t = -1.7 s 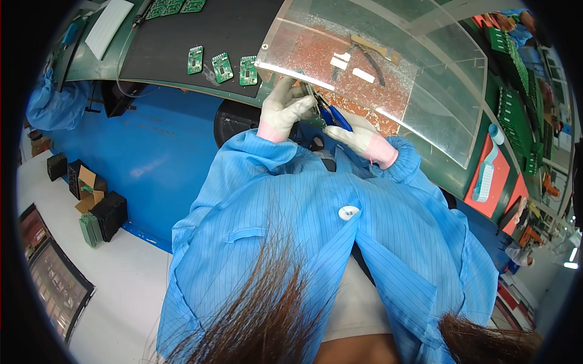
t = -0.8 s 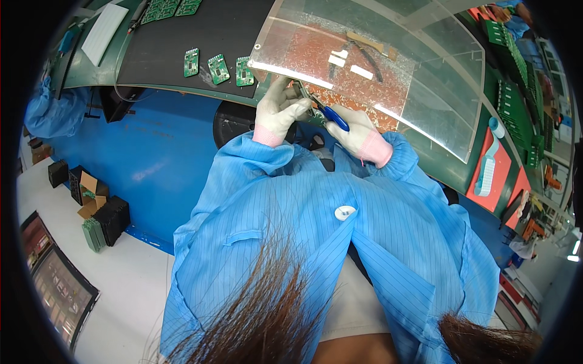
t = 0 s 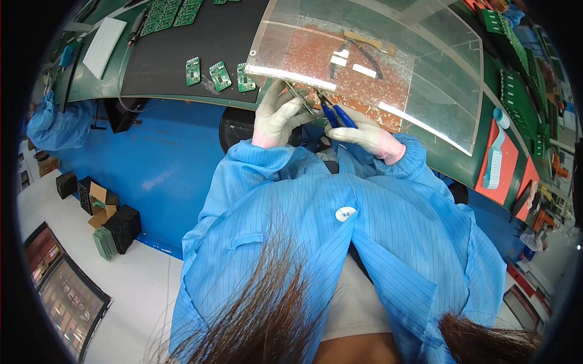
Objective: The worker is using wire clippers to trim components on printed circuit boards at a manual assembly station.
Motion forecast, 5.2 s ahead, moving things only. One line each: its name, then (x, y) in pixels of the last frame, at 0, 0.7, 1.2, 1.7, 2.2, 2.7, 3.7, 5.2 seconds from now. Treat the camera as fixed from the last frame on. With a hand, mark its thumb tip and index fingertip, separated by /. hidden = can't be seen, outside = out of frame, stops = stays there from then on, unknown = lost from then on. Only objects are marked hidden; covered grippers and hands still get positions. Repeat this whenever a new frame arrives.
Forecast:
blue-handled wire clippers: (332, 109) (337, 113) (340, 118) (337, 120) (337, 120) (338, 120) (340, 123) (346, 115)
small green circuit board: (300, 97) (290, 100) (299, 106) (302, 107) (305, 109) (305, 107) (303, 108) (300, 109)
left hand: (300, 101)/(292, 78) (292, 106)/(278, 82) (291, 110)/(273, 90) (301, 116)/(274, 88) (311, 123)/(283, 87) (311, 121)/(285, 87) (306, 117)/(282, 86) (300, 125)/(286, 89)
right hand: (333, 127)/(327, 114) (335, 126)/(338, 112) (336, 128)/(340, 111) (340, 131)/(341, 105) (340, 128)/(343, 103) (340, 132)/(342, 118) (342, 131)/(343, 114) (352, 125)/(357, 99)

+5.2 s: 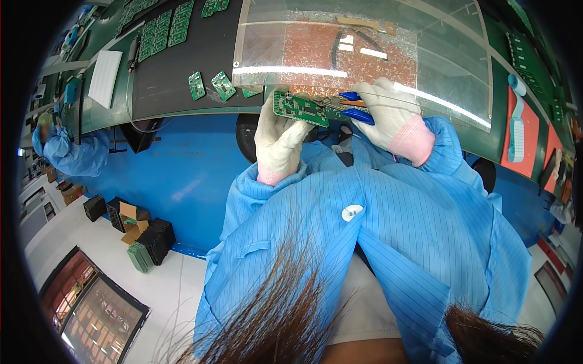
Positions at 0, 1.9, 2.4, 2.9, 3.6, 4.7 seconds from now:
blue-handled wire clippers: (351, 106) (344, 101) (344, 100) (342, 99) stops
right hand: (358, 115)/(358, 87) (356, 107)/(354, 90) (355, 105)/(353, 88) (350, 100)/(351, 85) stops

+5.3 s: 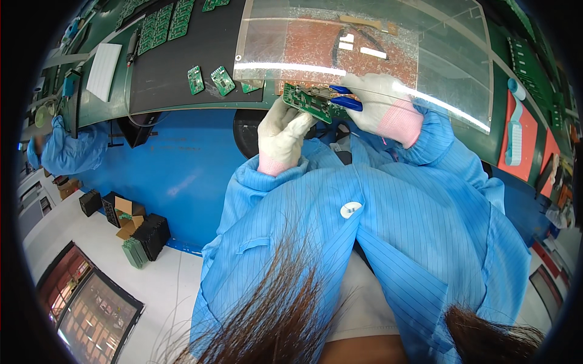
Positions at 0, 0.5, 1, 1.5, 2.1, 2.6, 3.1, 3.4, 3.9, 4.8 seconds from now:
blue-handled wire clippers: (341, 96) (365, 83) (360, 84) (374, 97) (367, 96) (361, 95) (352, 93) (358, 109) (348, 118) (344, 101)
small green circuit board: (307, 103) (291, 105) (276, 116) (178, 85) stops
small green circuit board: (195, 79) (195, 79) (195, 79) (195, 79) (197, 76) (197, 83) (270, 121) (293, 97) (299, 94) (317, 91)
left hand: (309, 118)/(300, 90) (280, 110)/(298, 83) (269, 119)/(283, 101) (182, 86)/(176, 83) (203, 81)/(195, 82) (200, 85)/(198, 78) (263, 130)/(280, 98) (294, 108)/(296, 86) (299, 97)/(298, 79) (305, 79)/(299, 71)
right hand: (347, 102)/(349, 86) (369, 95)/(370, 81) (370, 95)/(370, 77) (377, 105)/(377, 84) (370, 106)/(371, 85) (361, 106)/(364, 91) (350, 105)/(352, 86) (363, 117)/(359, 92) (349, 132)/(345, 115) (345, 116)/(342, 105)

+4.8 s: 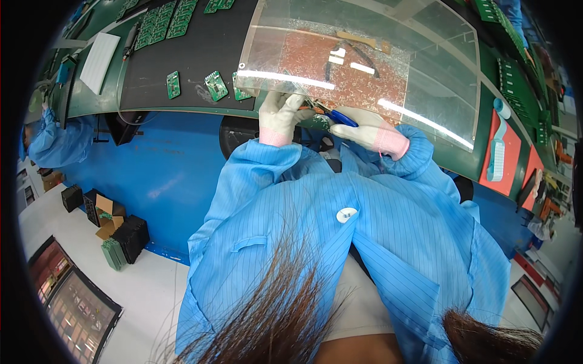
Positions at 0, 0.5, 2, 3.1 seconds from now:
right hand: (335, 131)/(333, 120) (335, 130)/(332, 115) (334, 127)/(333, 107) (335, 135)/(332, 124)

